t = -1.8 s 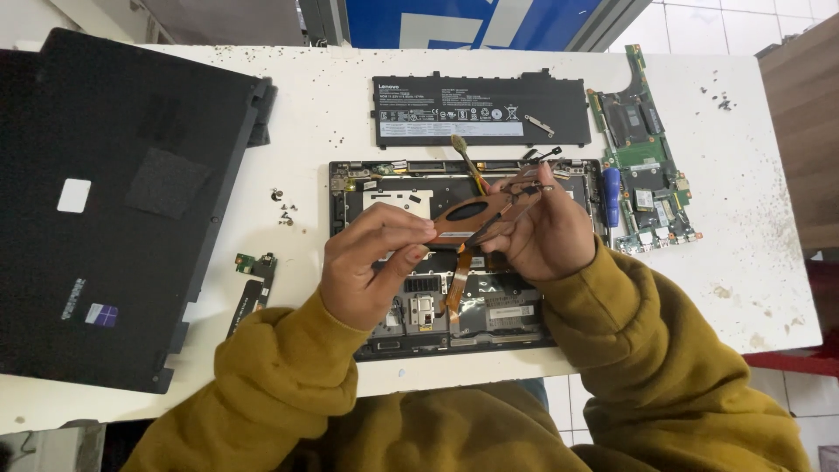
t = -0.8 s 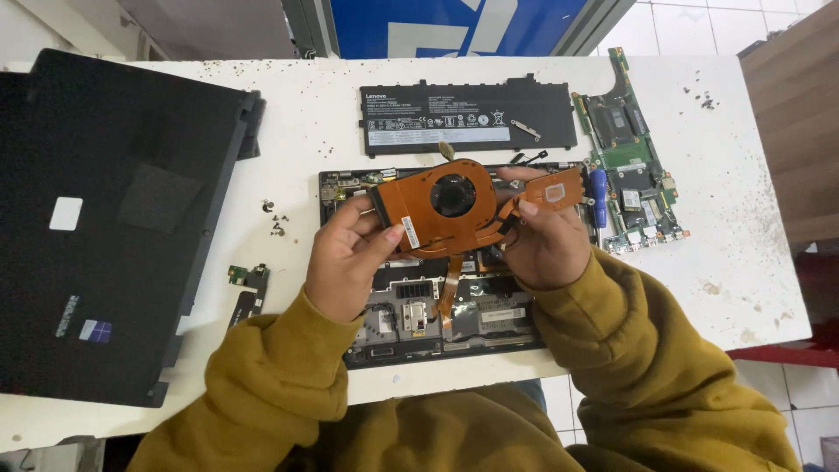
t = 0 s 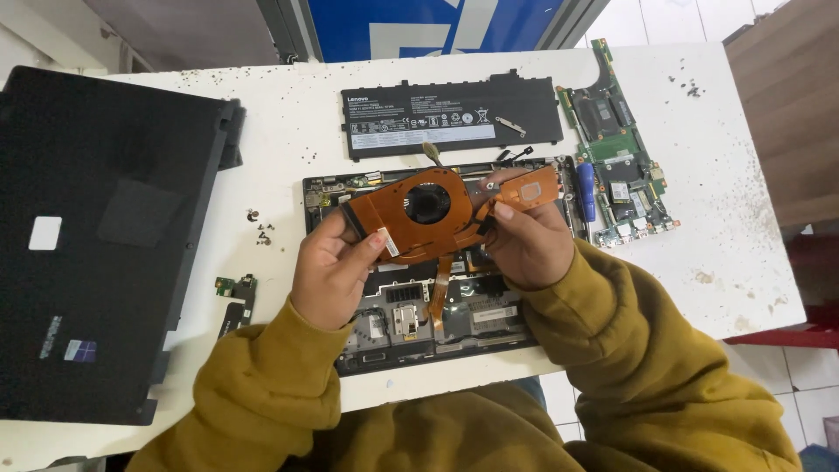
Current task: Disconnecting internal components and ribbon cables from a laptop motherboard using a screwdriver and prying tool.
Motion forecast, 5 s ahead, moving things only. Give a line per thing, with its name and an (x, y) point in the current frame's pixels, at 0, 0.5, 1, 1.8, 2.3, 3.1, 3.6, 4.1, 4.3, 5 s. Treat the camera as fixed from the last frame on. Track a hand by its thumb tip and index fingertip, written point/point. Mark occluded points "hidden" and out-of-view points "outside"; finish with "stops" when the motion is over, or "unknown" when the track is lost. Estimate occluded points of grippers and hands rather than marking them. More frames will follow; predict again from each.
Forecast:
copper and black heatsink fan assembly: (443, 211) (411, 188) (391, 179) (379, 175) (378, 176) (380, 179) (382, 180) stops
yellow toothbrush: (434, 157) (434, 157) (472, 199) (482, 153) (473, 170) (473, 174) (477, 176) (487, 171) (507, 161) (496, 180)
left hand: (378, 233)/(380, 205) (357, 218)/(356, 186) (345, 211)/(337, 179) (348, 217)/(327, 180) (343, 218)/(321, 182) (345, 217)/(326, 186) (347, 216)/(328, 182) stops
right hand: (500, 205)/(489, 182) (617, 115)/(614, 114) (470, 223)/(488, 210) (495, 188)/(470, 160) (487, 199)/(461, 174) (485, 203)/(465, 169) (486, 203)/(464, 167) (494, 190)/(483, 152) (506, 181)/(497, 143) (482, 199)/(473, 164)

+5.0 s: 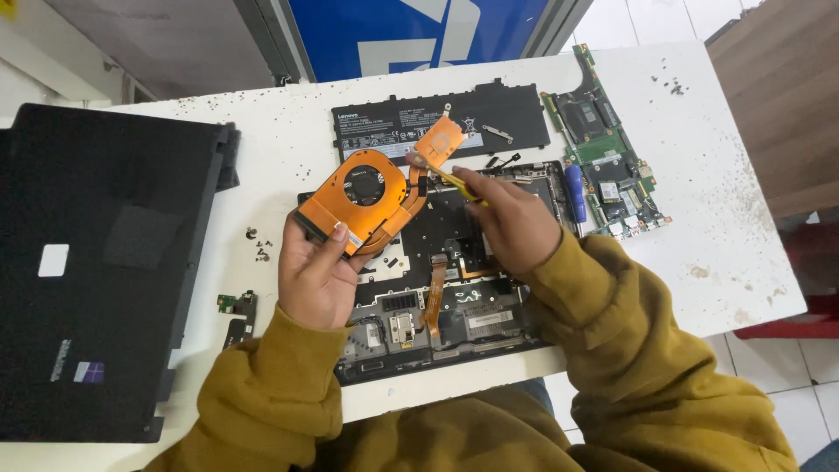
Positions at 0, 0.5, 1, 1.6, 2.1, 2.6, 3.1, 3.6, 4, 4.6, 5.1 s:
copper and black heatsink fan assembly: (375, 194) (368, 191) (372, 191) (371, 192) (372, 192) (377, 193) (375, 192) (383, 193) (386, 196) (438, 223) (446, 225)
yellow toothbrush: (461, 187) (464, 183) (468, 178) (462, 186) (468, 182) (471, 184) (480, 166) (473, 175) (475, 174) (530, 169) (550, 157)
left hand: (342, 228)/(321, 193) (336, 227)/(317, 195) (337, 228)/(317, 194) (338, 230)/(317, 196) (339, 231)/(319, 196) (343, 232)/(322, 196) (343, 233)/(319, 198) (352, 233)/(330, 198) (356, 237)/(350, 202) (407, 272)/(429, 263) (394, 268)/(373, 210)
right hand: (471, 205)/(460, 172) (476, 202)/(463, 170) (473, 203)/(465, 172) (475, 208)/(461, 175) (476, 203)/(466, 170) (475, 203)/(464, 171) (494, 194)/(480, 154) (491, 195)/(471, 160) (491, 192)/(479, 153) (526, 193)/(505, 137) (511, 189)/(522, 138)

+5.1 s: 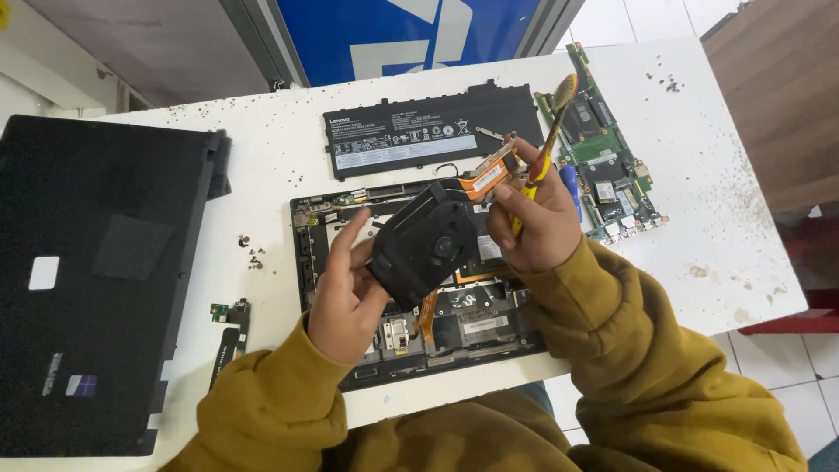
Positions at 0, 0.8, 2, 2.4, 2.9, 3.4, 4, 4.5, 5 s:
copper and black heatsink fan assembly: (438, 229) (401, 202) (402, 202) (403, 205) (400, 204) (401, 205) (403, 206) (403, 206) (393, 201)
yellow toothbrush: (541, 159) (477, 191) (471, 179) (457, 186) (457, 188) (477, 170) (464, 184) (474, 171) (480, 170)
left hand: (386, 274)/(363, 216) (360, 252)/(365, 227) (367, 255)/(369, 230) (366, 255)/(370, 231) (358, 254)/(362, 229) (358, 254)/(362, 232) (356, 253)/(363, 230) (355, 254)/(362, 232) (340, 248)/(347, 222)
right hand: (503, 191)/(513, 140) (485, 216)/(498, 154) (483, 200)/(471, 160) (479, 210)/(462, 174) (473, 207)/(456, 170) (492, 204)/(482, 160) (480, 213)/(470, 168) (484, 199)/(474, 151) (488, 196)/(486, 142)

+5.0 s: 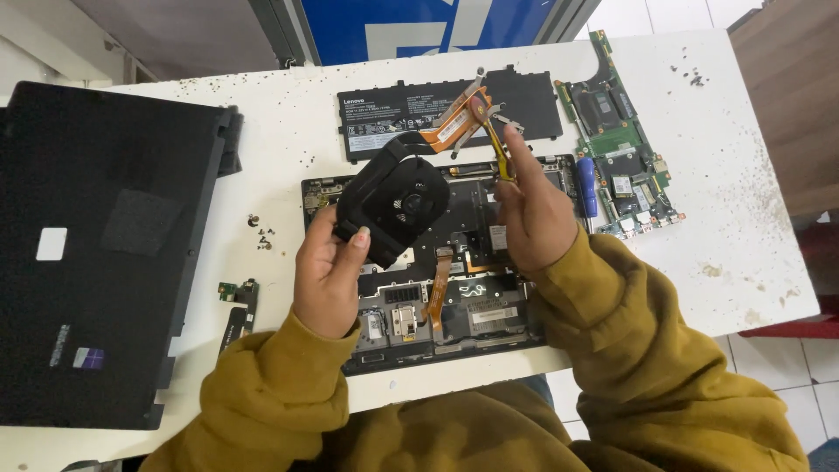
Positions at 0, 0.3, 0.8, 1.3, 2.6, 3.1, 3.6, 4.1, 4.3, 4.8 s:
copper and black heatsink fan assembly: (409, 186) (412, 194) (393, 190) (405, 183) (425, 187) (393, 160) (402, 181) (416, 218) (415, 141) (402, 111)
yellow toothbrush: (501, 157) (515, 151) (530, 147) (425, 223) (410, 238) (412, 234) (537, 145) (416, 268) (416, 181) (400, 133)
left hand: (353, 232)/(362, 206) (355, 233)/(363, 204) (328, 236)/(331, 206) (354, 233)/(356, 204) (381, 239)/(375, 213) (351, 226)/(351, 193) (345, 221)/(351, 192) (364, 221)/(377, 201) (331, 211)/(343, 180) (342, 217)/(349, 186)
right hand: (507, 185)/(510, 128) (515, 179)/(522, 121) (530, 179)/(542, 121) (458, 239)/(422, 215) (435, 257)/(400, 234) (447, 255)/(409, 229) (545, 176)/(555, 113) (438, 258)/(379, 178) (423, 201)/(389, 104) (399, 156)/(391, 95)

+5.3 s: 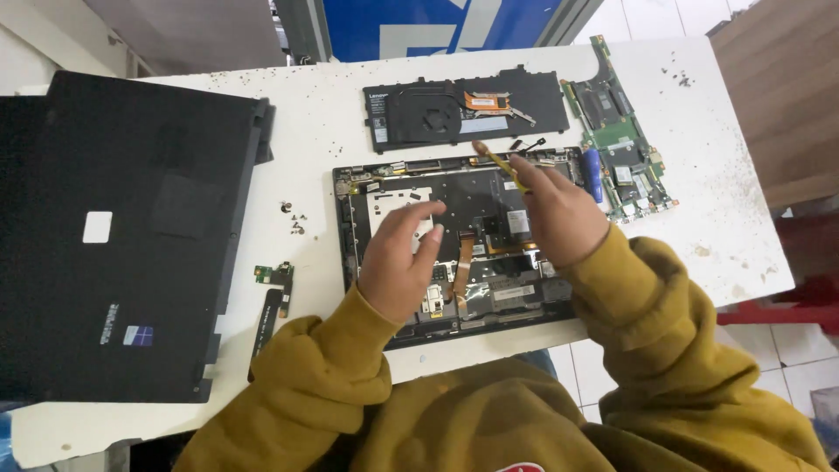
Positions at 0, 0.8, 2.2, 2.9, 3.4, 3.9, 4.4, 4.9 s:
yellow toothbrush: (510, 170) (547, 164) (518, 227) (529, 220) stops
left hand: (435, 227)/(440, 206) (463, 262)/(456, 237) (491, 174)/(498, 169) (464, 154)/(466, 147) (482, 175)/(486, 158) (475, 165)/(483, 159) stops
right hand: (527, 194)/(509, 162) (554, 194)/(548, 167) (520, 238)/(518, 212) (477, 159)/(473, 143) (489, 164)/(488, 163) (491, 163)/(490, 161) stops

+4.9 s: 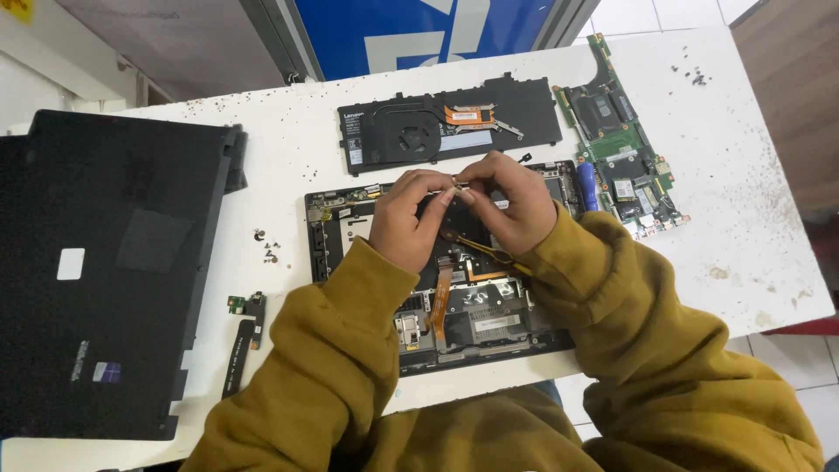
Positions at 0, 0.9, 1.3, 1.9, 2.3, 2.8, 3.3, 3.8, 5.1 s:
left hand: (446, 189)/(453, 189) (446, 191)/(453, 189) (448, 195)/(458, 188) (446, 196)/(458, 181) (461, 206)/(473, 182) (450, 194)/(459, 191) (452, 194)/(459, 183) (457, 200)/(464, 195) (458, 198)/(459, 201)
right hand: (465, 189)/(459, 179) (464, 188)/(463, 186) (467, 186)/(461, 187) (485, 193)/(498, 184) (476, 201)/(484, 192) (469, 198)/(466, 194) (464, 206)/(458, 204) (471, 191)/(469, 184) (472, 191)/(467, 189)

